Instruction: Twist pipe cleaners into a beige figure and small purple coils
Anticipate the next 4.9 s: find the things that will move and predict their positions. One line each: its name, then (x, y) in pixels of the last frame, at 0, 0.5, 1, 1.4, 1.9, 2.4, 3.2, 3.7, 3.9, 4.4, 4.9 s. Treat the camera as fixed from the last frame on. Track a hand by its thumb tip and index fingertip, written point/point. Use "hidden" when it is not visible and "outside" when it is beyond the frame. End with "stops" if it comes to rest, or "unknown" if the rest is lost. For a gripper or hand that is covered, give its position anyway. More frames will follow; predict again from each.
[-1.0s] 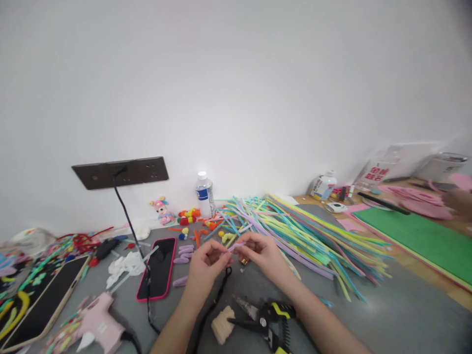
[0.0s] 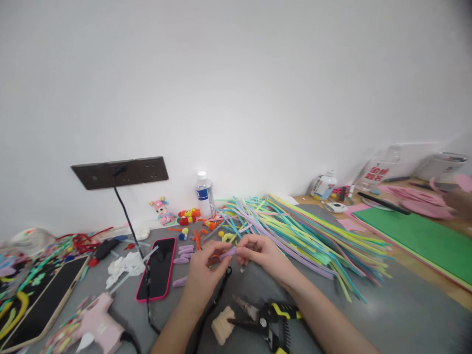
small purple pipe cleaner coil: (231, 252) (229, 254) (234, 256) (233, 254) (234, 256) (234, 254) (231, 253) (229, 250) (229, 251) (186, 264) (183, 278)
left hand: (229, 255)/(232, 251) (229, 254)/(232, 257) (235, 254)/(234, 260) (233, 252)/(231, 257) (236, 256)/(231, 265) (237, 260)/(237, 255) (230, 255)/(235, 256) (225, 250)/(228, 252) (224, 252)/(228, 255) (182, 258)/(183, 260) (178, 275)/(183, 267)
right hand: (235, 249)/(237, 255) (234, 252)/(235, 257) (235, 259)/(240, 260) (232, 257)/(237, 254) (233, 257)/(235, 256) (233, 247)/(237, 251) (233, 251)/(236, 256) (233, 247)/(237, 251) (234, 250)/(236, 252) (243, 239)/(232, 237) (236, 247)/(226, 244)

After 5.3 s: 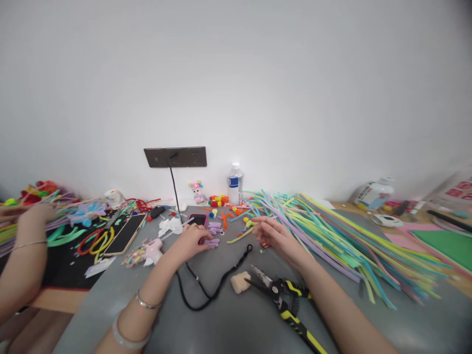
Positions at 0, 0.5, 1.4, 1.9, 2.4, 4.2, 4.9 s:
long purple pipe cleaner: hidden hidden hidden hidden (309, 238) (295, 204) (324, 203)
left hand: (212, 244)/(213, 241) (214, 245)/(212, 240) (184, 283)/(166, 304) unknown
right hand: (261, 223)/(251, 222) (260, 223)/(252, 222) (271, 214)/(259, 215) (316, 244)/(320, 247) (321, 243)/(320, 243) (259, 211)/(254, 214) (283, 198)/(278, 202)

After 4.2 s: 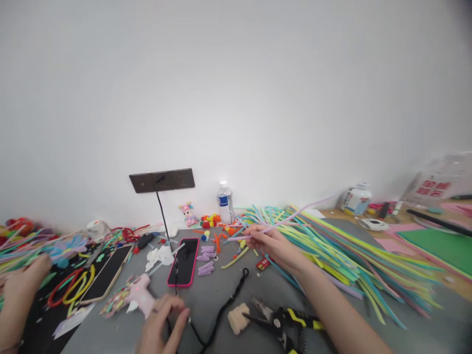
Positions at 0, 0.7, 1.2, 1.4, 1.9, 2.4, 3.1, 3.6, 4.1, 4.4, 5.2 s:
small purple pipe cleaner coil: (206, 266) (206, 266) (206, 266) (206, 266) (206, 266) (206, 266) (236, 244) (238, 245) (243, 245) (243, 246) (208, 265)
long purple pipe cleaner: (284, 221) (311, 218) (320, 220) (284, 220) (289, 218) (291, 220) (292, 223) (297, 221) (300, 222) (300, 221) (339, 258)
left hand: (187, 312)/(185, 317) (201, 273)/(206, 262) (221, 247)/(222, 238) (245, 240)/(243, 229) (218, 254)/(221, 250) (201, 258)/(204, 261) (236, 249)/(234, 248) (236, 246)/(236, 245) (237, 245)/(240, 251) (238, 249)/(243, 253) (203, 260)/(204, 263)
right hand: (250, 232)/(246, 235) (271, 216)/(268, 219) (293, 209)/(289, 215) (257, 227)/(257, 233) (253, 232)/(253, 235) (248, 241)/(251, 241) (250, 237)/(252, 239) (248, 240)/(251, 243) (246, 241)/(248, 246) (245, 243)/(250, 247) (251, 234)/(255, 239)

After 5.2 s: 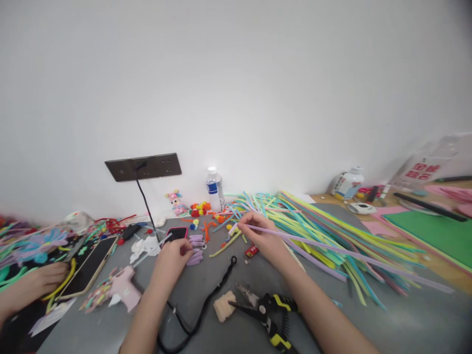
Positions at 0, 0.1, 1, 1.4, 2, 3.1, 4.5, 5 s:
long purple pipe cleaner: (328, 247) (320, 257) (295, 259) (274, 259) (287, 221) (263, 211) (274, 235) (277, 229)
left hand: (190, 251)/(192, 253) (194, 246)/(196, 248) (232, 218)/(230, 225) (229, 220)/(228, 223) (231, 231)/(230, 231) (236, 234)/(232, 240) (231, 225)/(227, 227) (232, 227)/(227, 226)
right hand: (238, 224)/(242, 229) (236, 227)/(239, 231) (237, 224)/(234, 226) (234, 227)/(232, 227) (237, 223)/(239, 227) (236, 228)/(236, 232) (234, 227)/(235, 228) (236, 226)/(238, 228)

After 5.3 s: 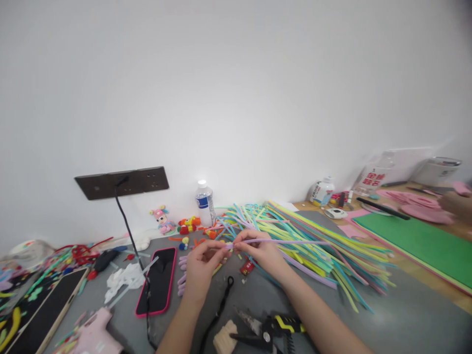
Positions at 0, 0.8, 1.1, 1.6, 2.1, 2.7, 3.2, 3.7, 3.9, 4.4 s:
long purple pipe cleaner: (277, 241) (248, 223) (236, 234) (258, 228) (262, 255) (263, 237) (264, 248) (263, 264) (257, 276) (262, 241)
left hand: (230, 249)/(225, 248) (240, 259)/(234, 261) (241, 267)/(237, 264) (236, 259)/(232, 259) (232, 253)/(228, 256) (235, 257)/(228, 258) (230, 252)/(226, 251) (225, 245)/(220, 246) (223, 243)/(217, 243) (232, 249)/(226, 248)
right hand: (233, 244)/(235, 247) (231, 247)/(234, 252) (232, 249)/(231, 255) (231, 249)/(231, 248) (232, 248)/(229, 250) (234, 243)/(229, 248) (232, 246)/(229, 249) (230, 253)/(228, 253) (226, 260)/(226, 255) (232, 243)/(233, 244)

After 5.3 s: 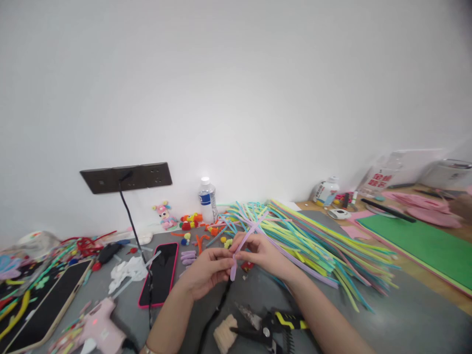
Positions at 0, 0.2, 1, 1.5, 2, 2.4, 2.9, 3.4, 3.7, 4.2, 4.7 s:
long purple pipe cleaner: (246, 237) (243, 237) (252, 247) (253, 241) (243, 237) (241, 247) (238, 244) (242, 239) (245, 241) (246, 248) (241, 247)
left hand: (238, 261)/(236, 261) (239, 263)/(237, 265) (227, 244)/(224, 245) (230, 243)/(227, 242) (231, 244)/(230, 246) (237, 260)/(239, 263) (242, 264)/(236, 266) (237, 258)/(238, 260) (235, 257)/(237, 260) (228, 242)/(224, 242) (234, 248)/(231, 249)
right hand: (234, 256)/(230, 254) (232, 254)/(229, 249) (232, 248)/(228, 249) (234, 243)/(233, 244) (238, 238)/(237, 241) (237, 255)/(235, 260) (236, 254)/(238, 258) (235, 250)/(238, 254) (237, 253)/(237, 258) (232, 251)/(233, 252) (231, 249)/(235, 249)

